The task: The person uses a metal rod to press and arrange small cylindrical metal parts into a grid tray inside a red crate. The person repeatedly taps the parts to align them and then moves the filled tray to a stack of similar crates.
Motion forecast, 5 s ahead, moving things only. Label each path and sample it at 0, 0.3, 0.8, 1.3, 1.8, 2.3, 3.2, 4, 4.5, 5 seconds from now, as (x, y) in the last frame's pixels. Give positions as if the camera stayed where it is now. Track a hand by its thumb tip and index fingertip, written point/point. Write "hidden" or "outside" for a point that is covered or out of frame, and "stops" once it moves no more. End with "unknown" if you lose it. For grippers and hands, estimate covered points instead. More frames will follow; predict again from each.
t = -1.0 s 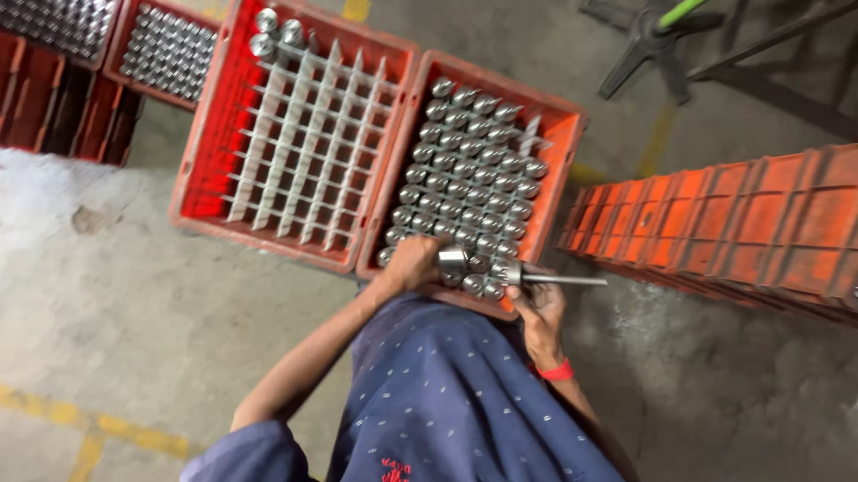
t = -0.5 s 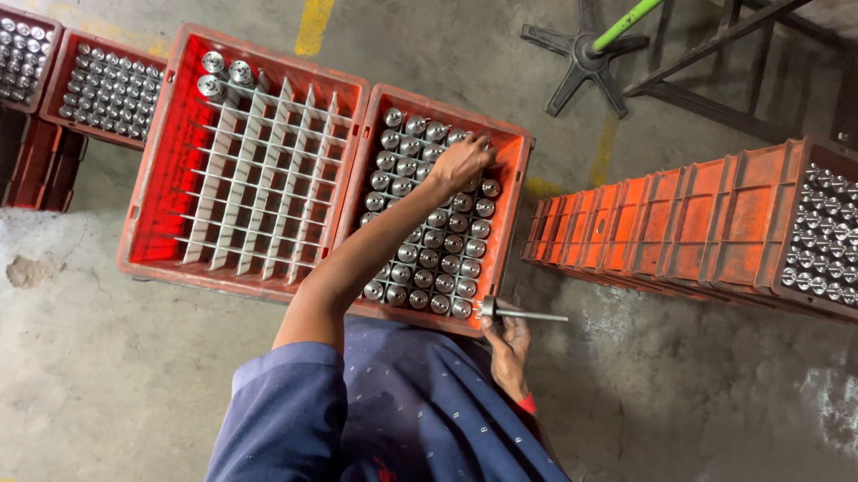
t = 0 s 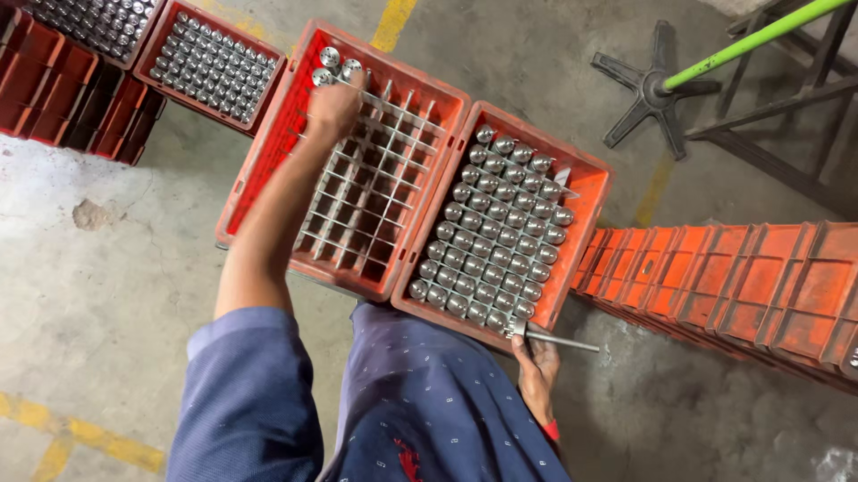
metal rod tool with cylindrical head: (544, 336) (535, 334) (514, 309) (508, 317) (588, 325) (560, 346) (543, 355) (513, 332) (585, 335) (570, 355)
shiny metal cylinder: (322, 78) (340, 120) (375, 200) (456, 320) (497, 228) (559, 173) stops
shiny metal cylinder: (351, 70) (351, 70) (351, 70) (351, 70) (351, 70) (351, 70) (353, 74) (457, 336) (487, 245) (569, 198)
left hand: (353, 99)/(354, 68) (331, 70)/(332, 64) (358, 184)/(378, 184) (460, 336)/(457, 310) (498, 235)/(491, 210) (506, 153)/(508, 133) (364, 90)/(345, 63) (462, 350)/(467, 325) (477, 253)/(481, 228) (554, 180)/(563, 163)
right hand: (517, 339)/(527, 324) (508, 338)/(520, 322) (490, 314)/(496, 300) (473, 337)/(485, 308) (555, 327)/(571, 312) (533, 347)/(542, 333) (516, 353)/(526, 339) (476, 356)/(485, 326) (553, 340)/(567, 321) (540, 355)/(551, 338)

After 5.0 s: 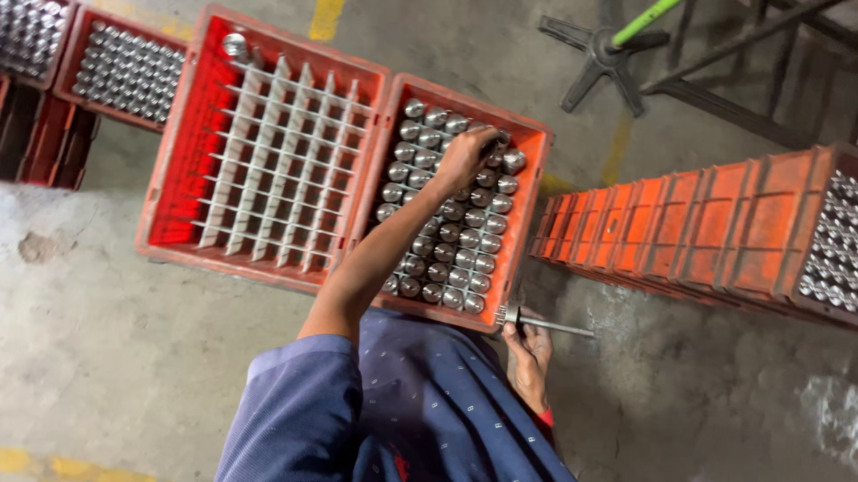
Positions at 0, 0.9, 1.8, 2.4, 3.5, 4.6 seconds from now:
metal rod tool with cylindrical head: (539, 323) (516, 331) (466, 303) (565, 317) (444, 331) (508, 319)
red crate filled with metal cylinders: (449, 205) (449, 205) (449, 205) (449, 205) (447, 212) (458, 259)
shiny metal cylinder: (236, 47) (244, 45) (415, 309) (472, 176) hidden hidden
left hand: (500, 148)/(507, 131) (274, 58)/(245, 32) (422, 321)/(424, 298) (459, 193)/(470, 162) (417, 288)/(428, 273) (476, 323)/(474, 296)
right hand: (509, 327)/(519, 309) (486, 333)/(498, 317) (433, 326)/(440, 298) (532, 317)/(547, 304) (432, 324)/(423, 322) (476, 302)/(465, 309)

